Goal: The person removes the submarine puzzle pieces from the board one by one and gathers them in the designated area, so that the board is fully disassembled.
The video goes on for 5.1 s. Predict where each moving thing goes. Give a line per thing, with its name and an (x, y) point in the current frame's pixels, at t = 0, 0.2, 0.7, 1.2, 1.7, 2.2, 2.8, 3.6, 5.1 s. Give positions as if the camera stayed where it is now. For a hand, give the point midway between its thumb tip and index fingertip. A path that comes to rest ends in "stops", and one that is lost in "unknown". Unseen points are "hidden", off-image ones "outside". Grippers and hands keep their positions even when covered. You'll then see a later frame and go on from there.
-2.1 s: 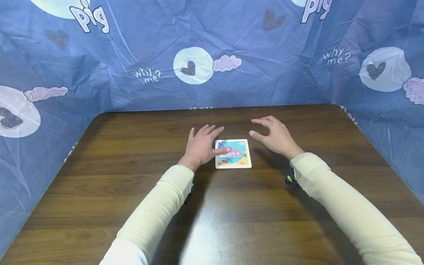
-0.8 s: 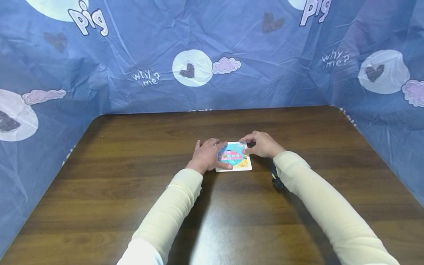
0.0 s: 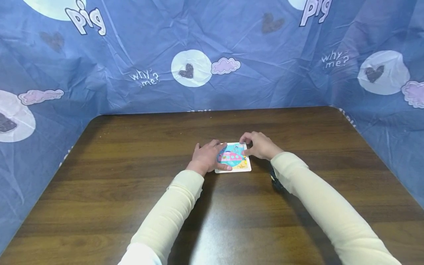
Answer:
light blue corner puzzle piece: (241, 148) (241, 148) (240, 148) (241, 147) (240, 148) (254, 142) (261, 145) (259, 146) hidden
right hand: (238, 148) (238, 148) (239, 148) (240, 148) (239, 148) (251, 142) (258, 145) (255, 143) (239, 155)

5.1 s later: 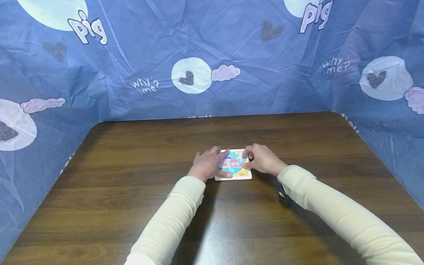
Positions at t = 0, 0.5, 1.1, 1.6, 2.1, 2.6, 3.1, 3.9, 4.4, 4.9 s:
pink and blue edge puzzle piece: (242, 163) (243, 163) (243, 162) (243, 160) (246, 157) (265, 151) (278, 151) stops
right hand: (240, 162) (241, 162) (242, 162) (243, 160) (245, 157) (262, 150) (275, 150) (273, 152) (268, 149) (248, 161)

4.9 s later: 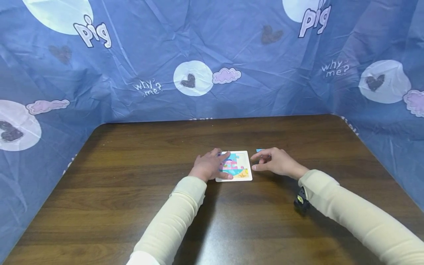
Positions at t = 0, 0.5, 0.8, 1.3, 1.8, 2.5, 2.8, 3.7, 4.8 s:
yellow corner puzzle piece: (244, 174) (244, 174) (244, 173) (243, 173) (244, 173) (243, 172) (243, 173) (247, 167) (289, 154)
right hand: (248, 163) (242, 169) (241, 171) (242, 171) (242, 172) (240, 171) (241, 172) (245, 167) (285, 155)

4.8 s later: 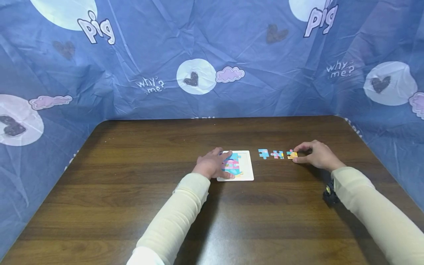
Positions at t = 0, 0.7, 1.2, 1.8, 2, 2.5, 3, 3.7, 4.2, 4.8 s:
right hand: (287, 155) (271, 151) (245, 155) (235, 157) stops

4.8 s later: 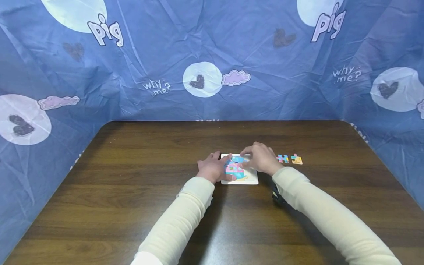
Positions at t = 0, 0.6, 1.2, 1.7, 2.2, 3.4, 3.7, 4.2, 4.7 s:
blue edge puzzle piece: (240, 160) (241, 160) (252, 158) (270, 167) (271, 169) hidden hidden hidden hidden
right hand: (238, 159) (239, 162) (250, 159) (267, 167) (267, 168) (238, 165) stops

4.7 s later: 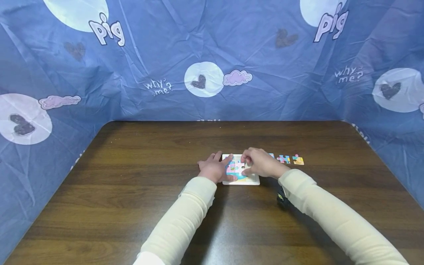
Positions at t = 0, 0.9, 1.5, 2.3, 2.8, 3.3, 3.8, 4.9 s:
pink puzzle piece: (240, 166) (248, 159) (280, 161) (289, 172) stops
right hand: (239, 167) (245, 161) (276, 162) (284, 172) (282, 166) (260, 165) (243, 170) (240, 175)

